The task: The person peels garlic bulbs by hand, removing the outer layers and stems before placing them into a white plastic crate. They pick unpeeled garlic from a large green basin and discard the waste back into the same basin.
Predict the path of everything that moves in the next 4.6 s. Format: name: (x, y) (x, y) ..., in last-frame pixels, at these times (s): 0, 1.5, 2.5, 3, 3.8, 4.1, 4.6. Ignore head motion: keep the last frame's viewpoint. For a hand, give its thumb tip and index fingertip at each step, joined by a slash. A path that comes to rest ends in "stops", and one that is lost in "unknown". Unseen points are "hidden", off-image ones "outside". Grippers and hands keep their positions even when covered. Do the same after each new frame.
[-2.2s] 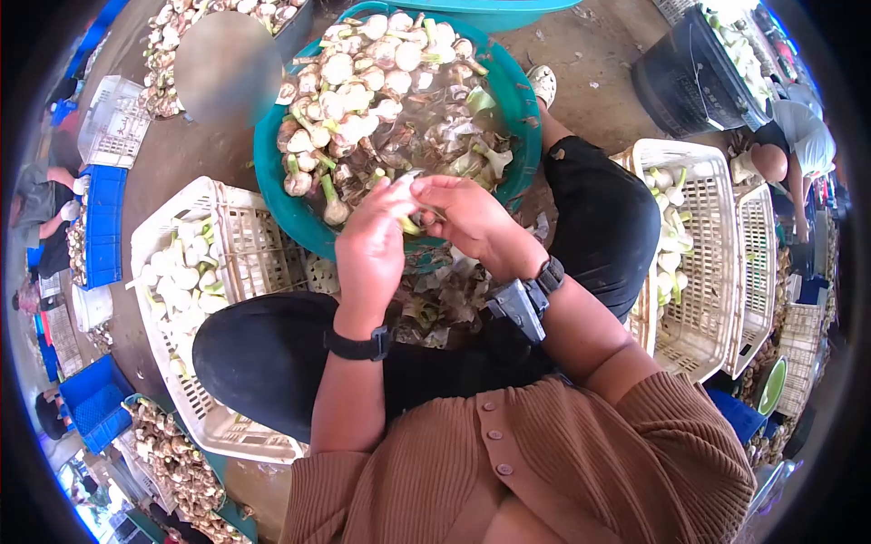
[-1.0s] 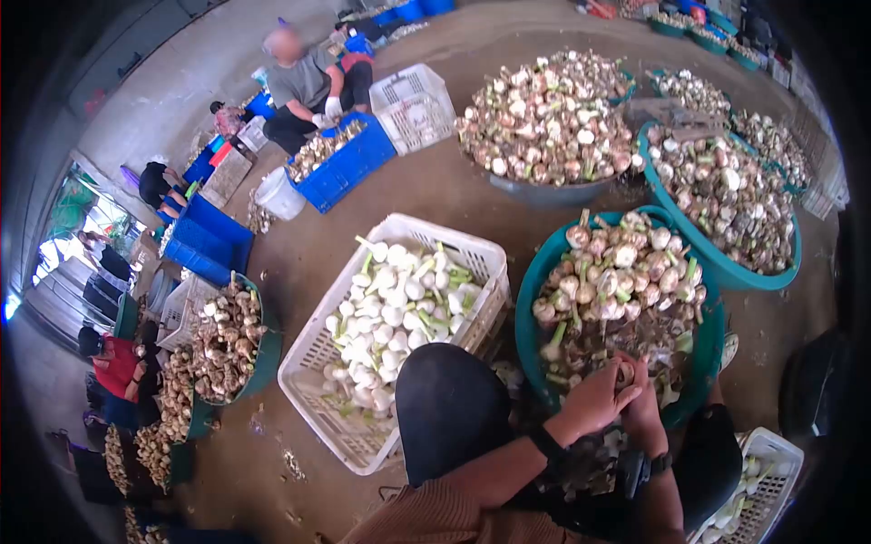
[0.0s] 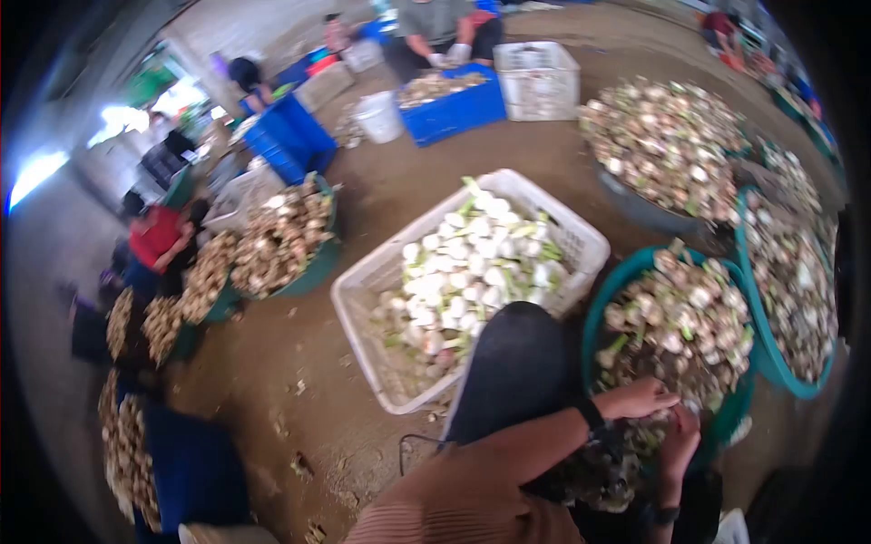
garlic bulb: hidden hidden (658, 408) (674, 415) hidden hidden hidden
garlic bulb: hidden hidden hidden hidden (617, 388) (630, 382) (650, 398)
left hand: (674, 398)/(663, 408) (639, 325)/(641, 327) (668, 387)/(672, 390) (666, 430)/(681, 422) (585, 286)/(606, 299) (635, 340)/(635, 347) (662, 378)/(663, 381)
right hand: (674, 415)/(671, 408) (610, 395)/(612, 392) (663, 413)/(650, 417) (677, 421)/(668, 420) (635, 393)/(636, 388) (636, 393)/(637, 390) (646, 415)/(647, 419)

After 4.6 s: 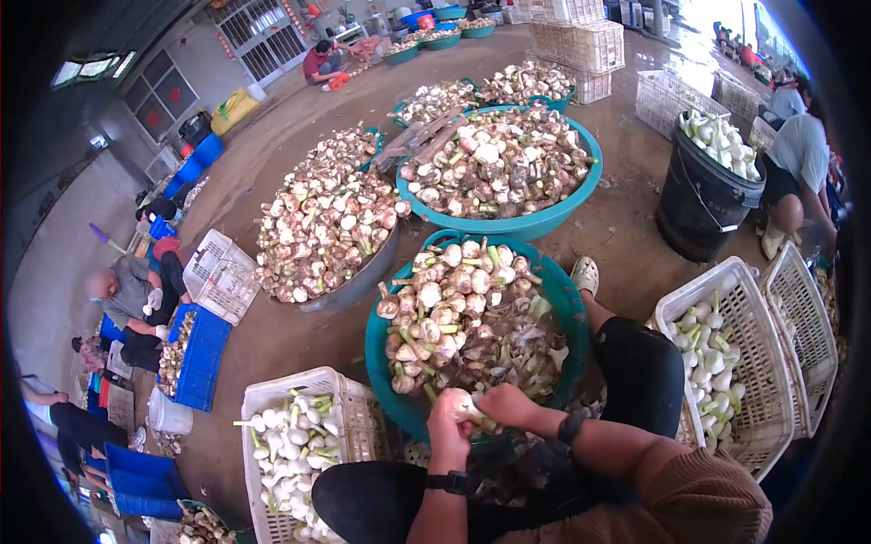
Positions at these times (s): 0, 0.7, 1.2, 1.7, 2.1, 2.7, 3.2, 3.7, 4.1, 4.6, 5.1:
garlic bulb: (464, 407) (472, 405) (478, 386) (452, 395) (451, 398) (464, 424) (569, 376) hidden hidden hidden hidden
left hand: (448, 393)/(455, 389) (491, 418)/(463, 374) (470, 397)/(463, 387) (432, 389)/(429, 393) (420, 393)/(423, 400) (431, 396)/(432, 399) (376, 405)/(415, 398) (403, 390)/(403, 399) (454, 397)/(462, 411) (461, 387)/(466, 410) (458, 401)/(461, 404)
right hand: (479, 414)/(489, 411) (493, 410)/(498, 407) (502, 389)/(495, 401) (470, 405)/(464, 387) (500, 419)/(499, 415) (480, 421)/(467, 410) (543, 321)/(497, 343) (452, 408)/(452, 402) (469, 411)/(481, 414) (477, 392)/(485, 399) (488, 381)/(481, 381)

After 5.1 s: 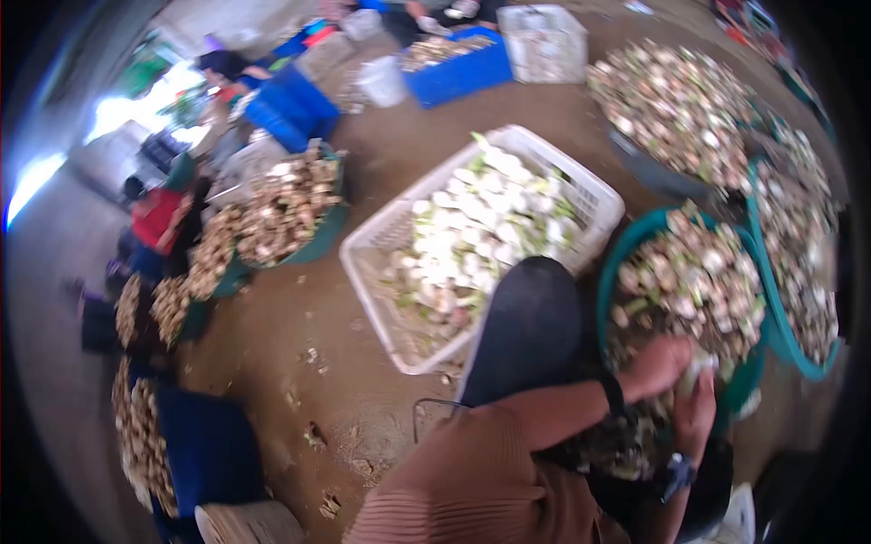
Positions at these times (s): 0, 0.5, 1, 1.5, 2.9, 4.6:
garlic bulb: (697, 367) (693, 339) (687, 344) (682, 332) hidden hidden
garlic bulb: hidden hidden hidden hidden (673, 382) (668, 319)
left hand: (688, 356)/(684, 359) (692, 317)/(685, 327) (682, 322)/(675, 336) (679, 319)/(678, 332) (684, 360)/(679, 367) (658, 300)/(668, 310)
right hand: (702, 371)/(700, 364) (696, 388)/(717, 360) (713, 395)/(721, 383) (767, 397)/(756, 410) (675, 380)/(675, 394) (762, 432)/(769, 413)

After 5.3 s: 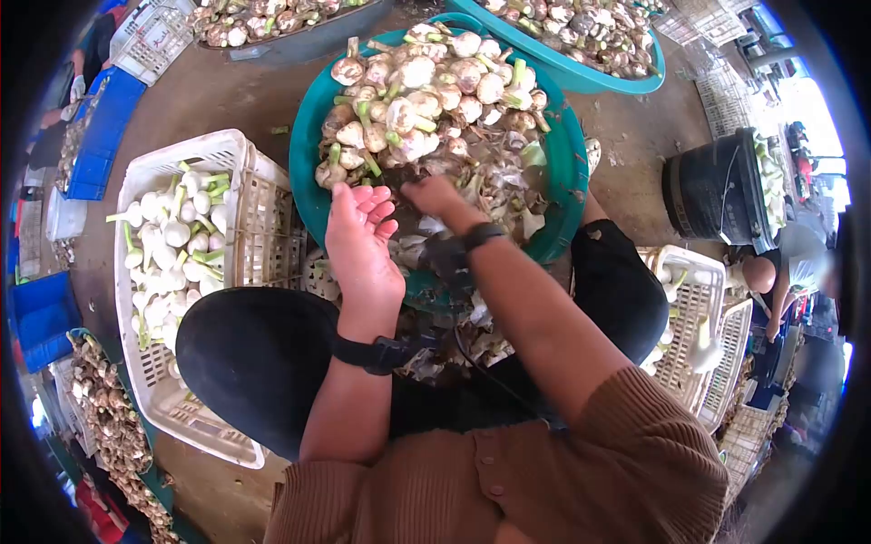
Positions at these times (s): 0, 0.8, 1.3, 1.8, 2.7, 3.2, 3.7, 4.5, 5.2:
garlic bulb: hidden (434, 243) (435, 236) (466, 253) (440, 231) (411, 236) (380, 233) hidden hidden
left hand: (332, 187)/(363, 191) (424, 213)/(434, 216) (424, 212)/(440, 209) (471, 268)/(479, 236) (433, 224)/(424, 202) (364, 195)/(377, 217) (355, 215)/(388, 217) (394, 194)/(398, 195) (413, 209)/(416, 233)
right hand: (406, 185)/(416, 189) (444, 261)/(449, 272) (452, 245)/(442, 264) (485, 235)/(475, 242) (468, 237)/(463, 220) (511, 231)/(514, 220) (544, 210)/(500, 250) (428, 190)/(426, 170) (433, 252)/(435, 257)

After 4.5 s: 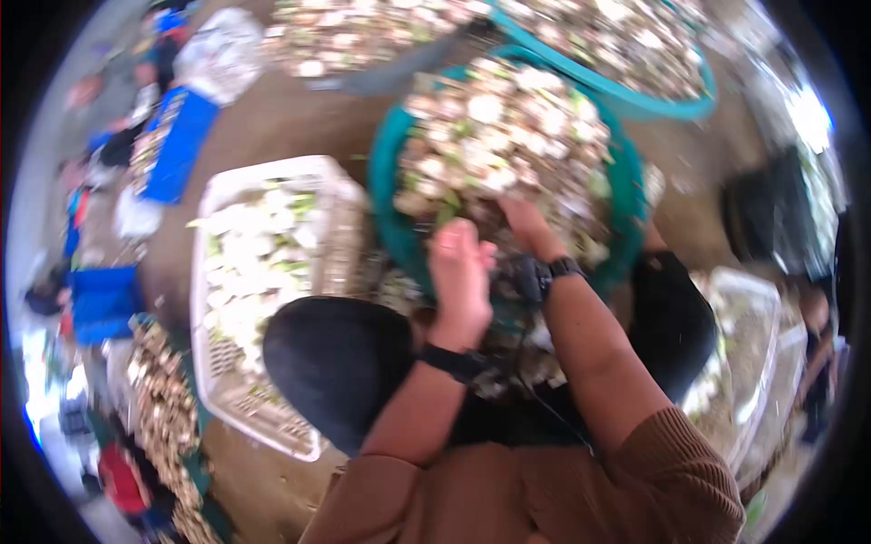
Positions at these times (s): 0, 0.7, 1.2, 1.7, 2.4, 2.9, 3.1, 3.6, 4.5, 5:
garlic bulb: hidden hidden hidden (536, 243) (473, 249) (489, 250) (486, 252) (441, 242) (508, 262) (600, 265)
left hand: (467, 221)/(471, 223) (484, 235)/(486, 257) (498, 228)/(504, 240) (508, 273)/(526, 242) (445, 222)/(461, 242) (463, 231)/(469, 247) (463, 236)/(464, 250) (410, 233)/(437, 234) (486, 229)/(496, 244) (485, 221)/(492, 234)
right hand: (499, 218)/(497, 200) (501, 274)/(502, 279) (494, 278)/(500, 268) (550, 238)/(538, 242) (487, 268)/(486, 238) (496, 257)/(502, 245) (509, 256)/(493, 259) (533, 273)/(535, 274) (520, 269)/(527, 231) (613, 259)/(593, 260)

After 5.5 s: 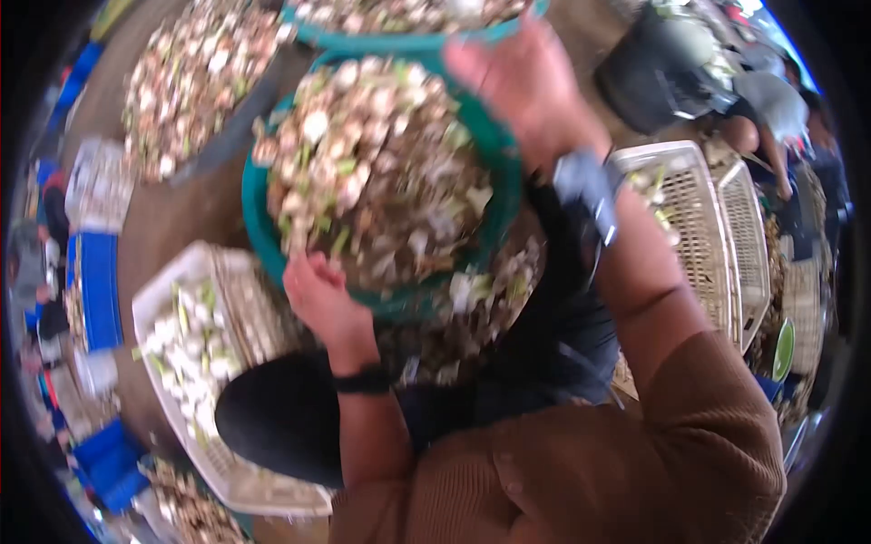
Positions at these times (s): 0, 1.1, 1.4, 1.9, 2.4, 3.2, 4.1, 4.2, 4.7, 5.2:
garlic bulb: hidden (373, 253) (377, 255) (405, 264) (329, 253) (377, 263) (361, 245) (386, 244) (362, 259) (341, 277)
left hand: (292, 256)/(308, 258) (363, 234)/(373, 244) (354, 240)/(374, 228) (401, 277)/(412, 240) (299, 257)/(311, 253) (358, 242)/(368, 238) (334, 249)/(337, 245) (364, 244)/(358, 242) (320, 252)/(338, 256) (324, 265)/(337, 256)
right hand: (520, 14)/(474, 30) (389, 270)/(404, 273) (398, 236)/(398, 261) (413, 244)/(410, 255) (444, 253)/(439, 237) (393, 273)/(402, 273) (462, 220)/(458, 190) (422, 248)/(409, 215) (454, 252)/(449, 244) (458, 227)/(454, 266)

